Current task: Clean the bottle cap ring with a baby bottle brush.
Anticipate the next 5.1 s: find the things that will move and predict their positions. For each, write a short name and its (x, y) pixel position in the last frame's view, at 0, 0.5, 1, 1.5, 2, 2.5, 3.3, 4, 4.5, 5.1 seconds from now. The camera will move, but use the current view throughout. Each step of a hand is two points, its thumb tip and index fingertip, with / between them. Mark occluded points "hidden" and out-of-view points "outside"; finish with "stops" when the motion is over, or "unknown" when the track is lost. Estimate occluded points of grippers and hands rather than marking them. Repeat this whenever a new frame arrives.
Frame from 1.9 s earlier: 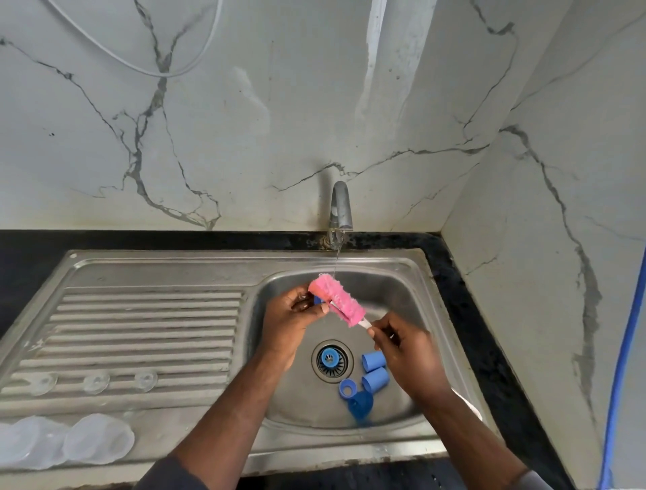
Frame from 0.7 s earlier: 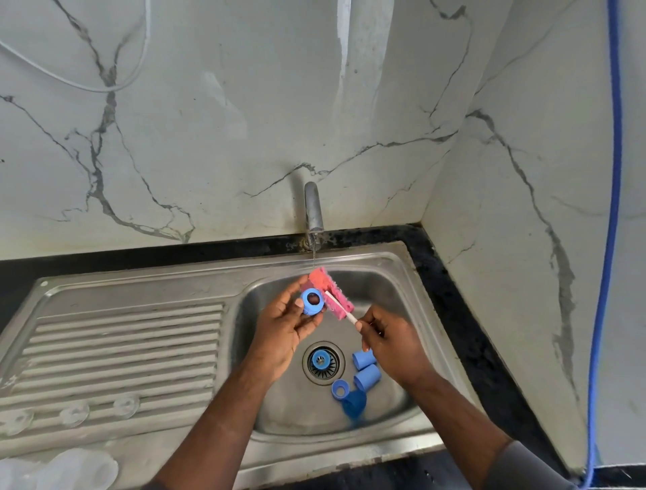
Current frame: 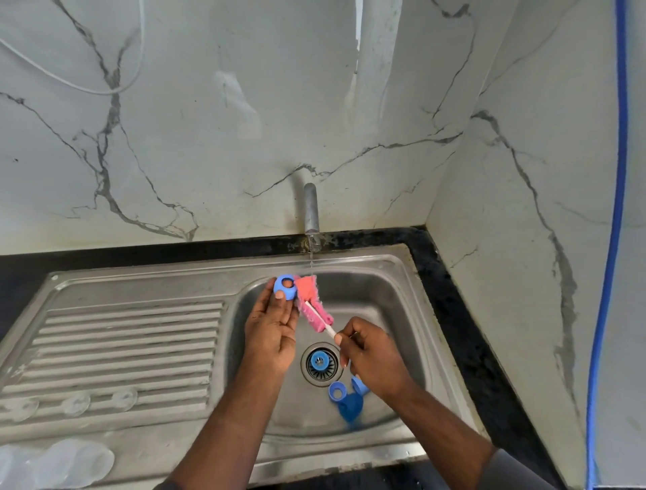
pink sponge bottle brush with white handle: (329, 329) (341, 323) (333, 326) (331, 333) (320, 333) (316, 334) (291, 319) (295, 318) (298, 313) (303, 323)
blue bottle cap ring: (286, 287) (297, 296) (288, 306) (280, 313) (263, 321) (255, 334) (249, 307) (244, 307) (250, 300) (261, 307)
left hand: (284, 295)/(282, 282) (298, 303)/(297, 294) (297, 305)/(290, 296) (297, 323)/(281, 300) (282, 332)/(270, 311) (268, 341)/(268, 319) (252, 311)/(262, 295) (249, 314)/(252, 294) (255, 315)/(255, 288) (263, 321)/(265, 294)
right hand: (337, 336)/(346, 347) (351, 332)/(361, 344) (342, 334)/(351, 343) (339, 341)/(346, 348) (332, 341)/(322, 334) (329, 335)/(313, 326) (286, 315)/(303, 331) (297, 328)/(301, 321) (305, 320)/(306, 330) (312, 329)/(316, 329)

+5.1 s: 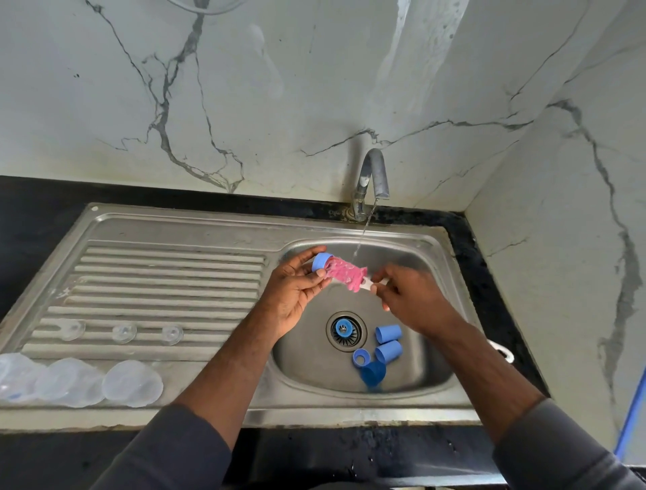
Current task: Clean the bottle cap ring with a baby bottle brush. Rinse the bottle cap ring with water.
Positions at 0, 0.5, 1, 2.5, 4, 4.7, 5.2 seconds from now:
pink sponge bottle brush with white handle: (365, 284) (364, 284) (369, 285) (511, 322) (505, 315) stops
blue bottle cap ring: (322, 263) (320, 260) (327, 261) (414, 317) (366, 227) (365, 241) (363, 238)
left hand: (325, 277)/(326, 251) (323, 275)/(324, 249) (328, 274)/(330, 247) (413, 317)/(413, 310) (358, 226)/(361, 226) (366, 246)/(364, 232) (365, 237)/(363, 230)
right hand: (373, 291)/(378, 291) (370, 301)/(380, 291) (377, 294)/(383, 297) (520, 341)/(515, 328) (361, 230)/(367, 220) (372, 237)/(362, 237) (360, 247)/(364, 232)

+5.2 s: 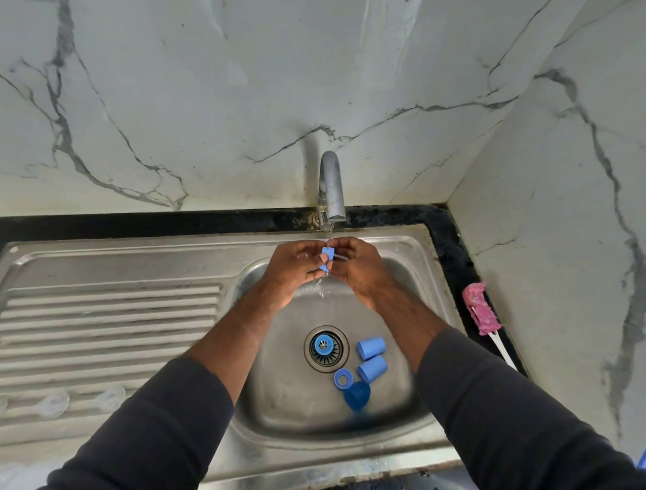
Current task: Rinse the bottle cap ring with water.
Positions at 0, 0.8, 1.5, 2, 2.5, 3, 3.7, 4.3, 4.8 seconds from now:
blue bottle cap ring: (327, 258) (331, 253) (332, 249) (320, 269) (322, 254) (330, 271) (321, 258) (328, 254) (314, 297)
left hand: (328, 257)/(327, 248) (317, 264)/(322, 253) (322, 257)/(326, 250) (313, 265)/(315, 264) (315, 261)/(316, 246) (324, 272)/(323, 270) (311, 263)/(313, 259) (321, 253)/(323, 254) (308, 291)/(309, 293)
right hand: (323, 269)/(328, 250) (318, 269)/(328, 243) (333, 261)/(333, 240) (320, 282)/(321, 272) (325, 266)/(328, 245) (329, 285)/(331, 269) (318, 276)/(321, 250) (322, 269)/(331, 247) (308, 309)/(311, 297)

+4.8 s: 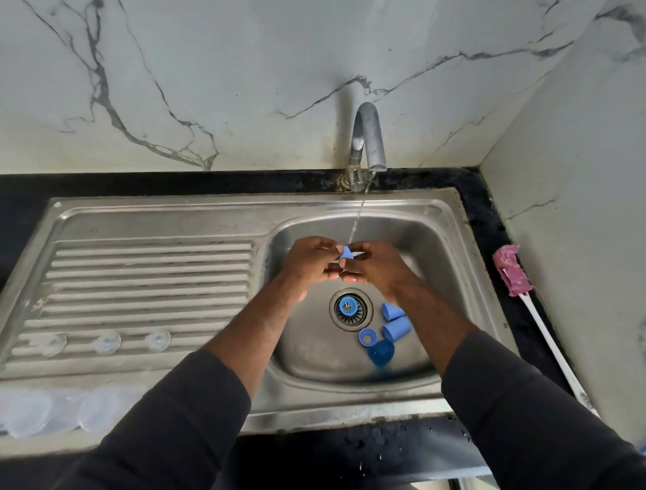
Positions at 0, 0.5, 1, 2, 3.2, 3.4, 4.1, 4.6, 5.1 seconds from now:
blue bottle cap ring: (345, 254) (305, 288) (189, 311) hidden (164, 299) stops
blue bottle cap ring: (367, 336) (367, 336) hidden hidden (354, 326) (347, 267) (360, 218) (358, 215) (366, 215)
left hand: (340, 248)/(341, 249) (296, 299)/(298, 285) (136, 334)/(146, 316) (189, 284)/(195, 280) (332, 319)/(328, 316) (328, 280)/(329, 278) (360, 219)/(357, 210) (356, 212)/(355, 209) (369, 218)/(367, 202)
right hand: (340, 265)/(342, 254) (302, 302)/(305, 283) (195, 325)/(186, 304) (228, 295)/(221, 281) (357, 327)/(365, 332) (349, 271)/(354, 276) (364, 232)/(360, 220) (355, 225)/(360, 208) (373, 217)/(358, 210)

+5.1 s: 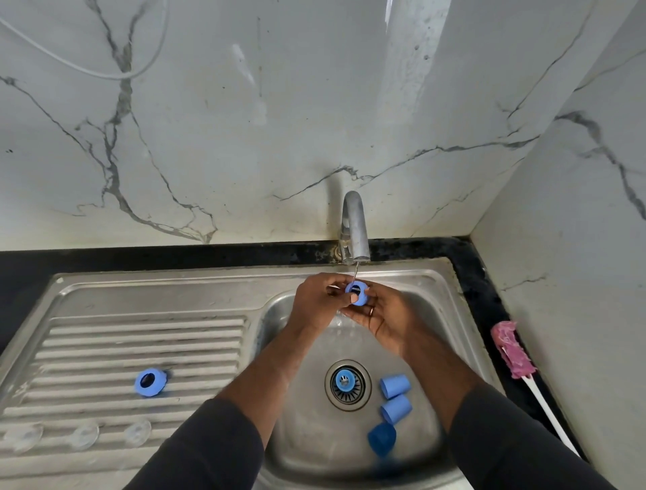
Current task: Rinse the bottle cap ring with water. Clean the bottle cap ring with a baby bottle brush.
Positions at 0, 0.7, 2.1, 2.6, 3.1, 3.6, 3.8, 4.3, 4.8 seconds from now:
blue bottle cap ring: (356, 293) (342, 294) (342, 305) (357, 297) (345, 308) (354, 343) (361, 358) (422, 389) (424, 371)
left hand: (359, 297)/(357, 281) (337, 288)/(338, 290) (329, 299)/(335, 307) (347, 297)/(348, 291) (332, 311)/(338, 314) (353, 337)/(353, 339) (357, 347)/(361, 351) (415, 380)/(426, 375) (414, 365)/(423, 358)
right hand: (363, 295)/(349, 287) (336, 305)/(341, 286) (336, 312)/(339, 305) (352, 306)/(356, 291) (343, 316)/(347, 306) (350, 359)/(352, 333) (374, 361)/(374, 337) (543, 405)/(546, 398) (528, 400)/(535, 402)

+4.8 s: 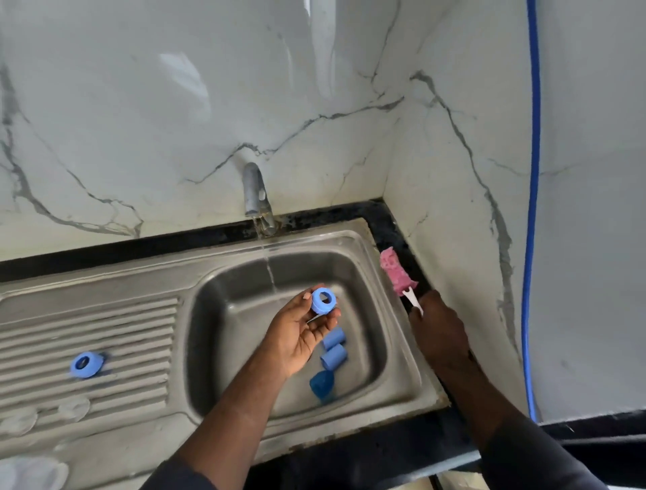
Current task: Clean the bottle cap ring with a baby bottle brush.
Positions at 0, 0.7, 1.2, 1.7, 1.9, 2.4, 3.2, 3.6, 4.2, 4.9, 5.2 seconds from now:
pink sponge bottle brush with white handle: (410, 294) (275, 285) (250, 293) (253, 297) (263, 301) (286, 295) (280, 298) (279, 299) (272, 304) (274, 304) (278, 304)
blue bottle cap ring: (323, 301) (242, 288) (223, 295) (224, 294) (225, 297) (247, 293) (241, 299) stops
left hand: (311, 296)/(324, 293) (226, 287)/(240, 277) (207, 289)/(223, 282) (211, 291)/(228, 286) (214, 294)/(232, 286) (248, 295)/(247, 284) (242, 297)/(243, 286) (240, 304)/(236, 285) (238, 309)/(215, 281) (238, 302)/(234, 278) (235, 310)/(209, 269)
right hand: (416, 312)/(422, 312) (284, 300)/(287, 302) (262, 311)/(269, 313) (263, 315)/(269, 320) (273, 318)/(279, 322) (301, 309)/(307, 313) (297, 310)/(303, 315) (295, 312)/(301, 317) (288, 316)/(296, 321) (290, 317)/(297, 322) (294, 318)/(299, 324)

